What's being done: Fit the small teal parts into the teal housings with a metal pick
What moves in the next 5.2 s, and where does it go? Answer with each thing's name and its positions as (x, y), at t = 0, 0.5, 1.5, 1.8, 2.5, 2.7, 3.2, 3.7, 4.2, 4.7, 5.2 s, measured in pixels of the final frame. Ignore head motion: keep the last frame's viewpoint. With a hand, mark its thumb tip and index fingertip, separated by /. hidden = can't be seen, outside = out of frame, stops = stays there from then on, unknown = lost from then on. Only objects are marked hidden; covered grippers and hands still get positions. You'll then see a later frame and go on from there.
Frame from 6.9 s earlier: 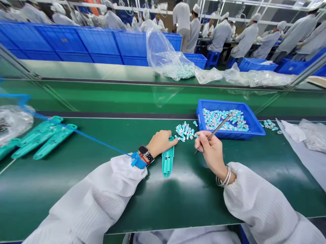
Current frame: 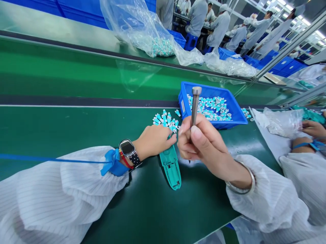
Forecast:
teal plastic housing: (170, 163) (170, 164) (172, 165) (172, 166) (172, 164) (172, 165) (173, 166) (173, 165) (173, 167) (172, 165) (166, 156)
metal pick: (193, 125) (203, 132) (192, 134) (198, 151) (200, 135) (203, 133) (185, 151) (185, 154) (187, 160) (186, 163) (181, 167)
right hand: (195, 131)/(180, 137) (216, 111)/(205, 143) (195, 130)/(187, 151) (195, 148)/(186, 164) (211, 119)/(202, 138) (212, 119)/(203, 138) (175, 162)/(175, 162) (178, 163)/(179, 167) (178, 163)/(186, 171) (190, 164)/(184, 172) (175, 172)/(170, 180)

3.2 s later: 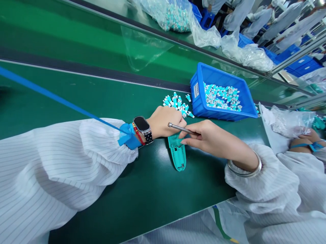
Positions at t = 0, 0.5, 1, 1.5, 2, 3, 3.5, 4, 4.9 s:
teal plastic housing: (177, 147) (177, 147) (177, 148) (176, 147) (171, 138) (149, 147) (152, 141) (161, 141) (176, 145)
metal pick: (193, 134) (192, 137) (193, 143) (192, 145) (186, 149) (172, 144) (174, 143) (295, 116) (216, 115)
left hand: (182, 122)/(174, 129) (181, 120)/(174, 127) (181, 120)/(173, 128) (181, 120)/(173, 126) (178, 121)/(169, 127) (176, 125)/(171, 125) (176, 120)/(166, 119) (177, 118)/(166, 122) (184, 118)/(174, 124)
right hand: (182, 143)/(181, 143) (183, 145)/(185, 148) (184, 145)/(192, 152) (195, 147)/(189, 153) (180, 153)/(174, 159) (165, 147)/(159, 146) (173, 147)/(161, 141) (319, 109)/(258, 138) (236, 87)/(220, 121)

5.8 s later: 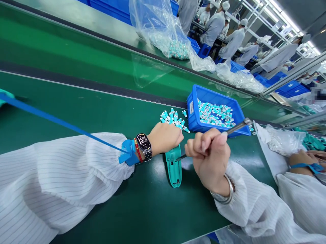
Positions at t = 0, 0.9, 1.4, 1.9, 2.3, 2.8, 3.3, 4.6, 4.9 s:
teal plastic housing: (174, 163) (172, 163) (170, 164) (163, 163) (164, 163) (164, 161) (168, 163) (169, 158) (170, 158)
metal pick: (211, 142) (210, 141) (214, 149) (220, 121) (182, 128) (182, 131) (203, 162) (205, 170) (207, 169)
left hand: (180, 134)/(173, 140) (178, 133)/(171, 140) (177, 134)/(170, 141) (172, 134)/(164, 141) (172, 134)/(163, 140) (172, 134)/(164, 140) (175, 134)/(167, 142) (175, 133)/(167, 140) (175, 133)/(167, 139)
right hand: (225, 135)/(206, 154) (220, 133)/(204, 151) (220, 145)/(203, 161) (215, 115)/(204, 133) (177, 130)/(176, 128) (177, 133)/(178, 132) (209, 149)/(200, 175) (207, 166)/(196, 185) (208, 168)/(196, 185)

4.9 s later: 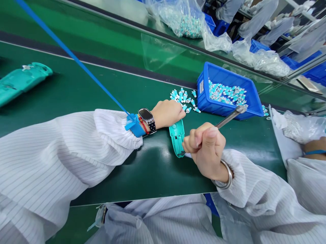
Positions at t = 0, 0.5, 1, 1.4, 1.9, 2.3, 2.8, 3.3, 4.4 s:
teal plastic housing: (177, 135) (178, 135) (177, 132) (178, 128) (181, 135) (181, 136) (181, 137) (195, 149) (213, 164)
metal pick: (211, 131) (217, 138) (231, 122) (273, 130) (241, 127) (223, 128) (225, 133) (204, 138) (210, 149)
left hand: (182, 111)/(175, 118) (183, 111)/(176, 117) (182, 110)/(173, 116) (184, 111)/(174, 116) (183, 114)/(177, 118) (183, 113)/(177, 118) (182, 114)/(176, 120) (197, 117)/(191, 127) (195, 154)/(184, 152)
right hand: (212, 128)/(200, 147) (214, 136)/(202, 152) (232, 111)/(217, 137) outside/(287, 136) (250, 113)/(230, 140) (226, 120)/(212, 139) (223, 132)/(209, 147) (189, 137)/(188, 126) (198, 162)/(200, 158)

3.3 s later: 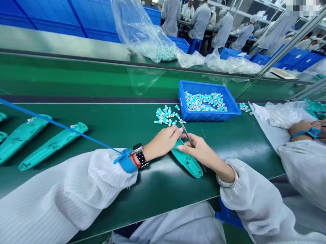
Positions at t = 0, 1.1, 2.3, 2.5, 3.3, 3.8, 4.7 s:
teal plastic housing: (185, 157) (203, 168) hidden hidden (236, 126) hidden hidden
metal pick: (193, 146) (198, 154) hidden hidden (186, 116) (182, 117) (192, 112)
teal plastic housing: (54, 146) (54, 146) (58, 145) (91, 148) (168, 146) stops
left hand: (182, 128)/(181, 138) (184, 162)/(176, 163) (93, 135)/(88, 123) (120, 132)/(113, 127) (176, 131)/(171, 131) (177, 132)/(171, 133) (177, 128)/(172, 131)
right hand: (178, 147)/(178, 137) (189, 169)/(192, 165) unknown

